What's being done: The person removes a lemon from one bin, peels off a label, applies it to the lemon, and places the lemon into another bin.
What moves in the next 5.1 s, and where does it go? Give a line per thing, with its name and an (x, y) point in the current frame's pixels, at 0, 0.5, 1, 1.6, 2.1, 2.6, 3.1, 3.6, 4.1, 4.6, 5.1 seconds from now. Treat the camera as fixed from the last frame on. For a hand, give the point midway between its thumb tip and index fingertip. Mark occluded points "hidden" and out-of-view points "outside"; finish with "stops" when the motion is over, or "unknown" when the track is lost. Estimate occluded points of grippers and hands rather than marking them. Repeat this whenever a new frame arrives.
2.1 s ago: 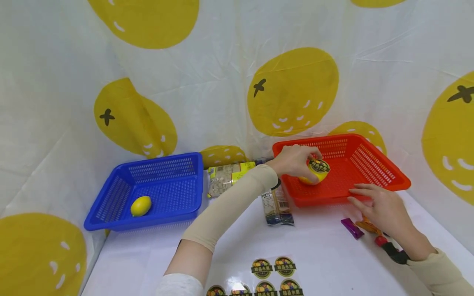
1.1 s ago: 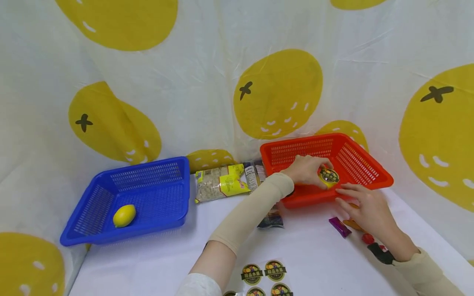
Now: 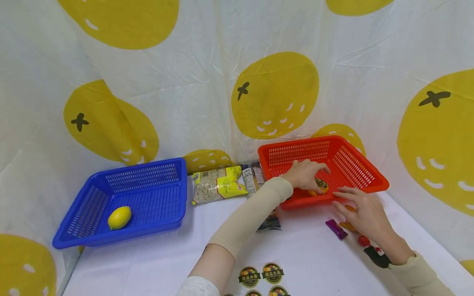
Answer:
left hand: (333, 184) (333, 185) (336, 179) (320, 176) (261, 183) (196, 196) (151, 208) (122, 208) (122, 206) (123, 210) (127, 213)
right hand: (340, 202) (340, 203) (340, 203) (337, 199) (310, 191) (250, 196) (207, 205) (189, 208) stops

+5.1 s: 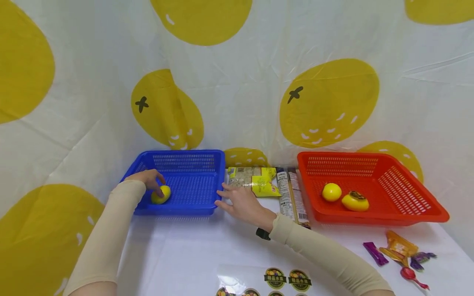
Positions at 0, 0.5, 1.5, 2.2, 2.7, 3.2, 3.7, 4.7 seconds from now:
yellow lemon: (161, 194) (162, 194) (166, 193) (173, 185) (184, 178) (210, 189) (236, 200) (258, 218)
left hand: (167, 192) (167, 195) (172, 192) (181, 184) (191, 179) (218, 190) (244, 203) (265, 220)
right hand: (220, 198) (220, 198) (220, 198) (221, 198) (229, 200) (244, 200) (253, 202) (264, 218)

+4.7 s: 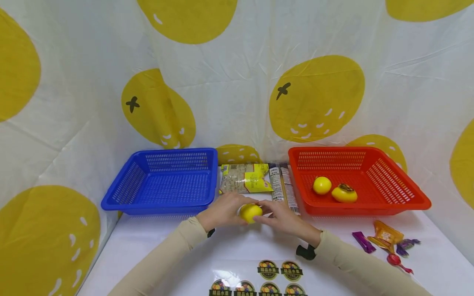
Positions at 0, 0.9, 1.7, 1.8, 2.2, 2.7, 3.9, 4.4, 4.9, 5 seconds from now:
left hand: (258, 215) (251, 221) (252, 221) (251, 221) (251, 220) (248, 219) (254, 233) (270, 263) (275, 268) (275, 269)
right hand: (257, 213) (260, 220) (257, 220) (257, 220) (260, 219) (275, 226) (284, 247) (284, 268) (284, 273) (284, 273)

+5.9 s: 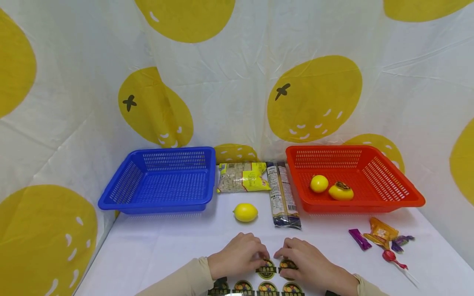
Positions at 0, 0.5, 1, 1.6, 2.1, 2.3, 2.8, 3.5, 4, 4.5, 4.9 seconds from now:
round black and gold fruit sticker: (266, 269) (266, 270) (266, 271) (262, 261) (257, 252) (255, 248) (247, 238) (242, 233) (239, 229) (239, 228) (240, 220)
left hand: (272, 265) (271, 265) (271, 268) (268, 260) (261, 251) (259, 247) (250, 236) (244, 231) (243, 227) (242, 226) (243, 218)
right hand: (281, 270) (281, 271) (281, 272) (281, 271) (279, 265) (276, 259) (267, 230) (252, 213) (252, 214) (249, 213) (248, 217)

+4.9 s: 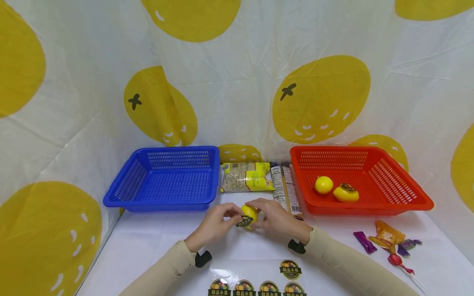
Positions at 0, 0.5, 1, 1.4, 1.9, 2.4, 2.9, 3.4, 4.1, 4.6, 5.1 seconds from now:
left hand: (247, 218) (252, 212) (252, 208) (251, 207) (253, 208) (253, 214) stops

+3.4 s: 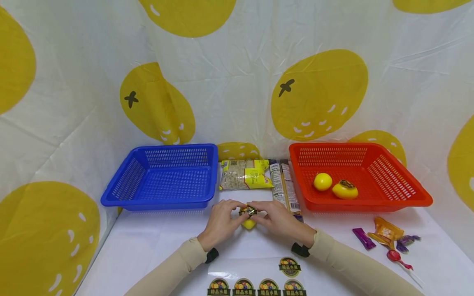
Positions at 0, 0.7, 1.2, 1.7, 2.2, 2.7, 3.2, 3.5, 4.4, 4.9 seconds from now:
yellow lemon: (249, 217) (249, 217) (248, 217) (248, 217) (249, 217) (249, 217) (248, 216) (246, 216) (255, 207) (266, 190)
round black and gold fruit sticker: (248, 211) (248, 211) (248, 212) (249, 212) (250, 211) (249, 212) (248, 213) (247, 213) (256, 205) (267, 189)
left hand: (252, 212) (252, 212) (250, 212) (251, 212) (252, 212) (252, 211) (256, 217) (255, 218) (263, 209) (274, 193)
right hand: (253, 213) (254, 213) (254, 214) (255, 214) (255, 212) (256, 213) (256, 213) (263, 212) (323, 196) (357, 195)

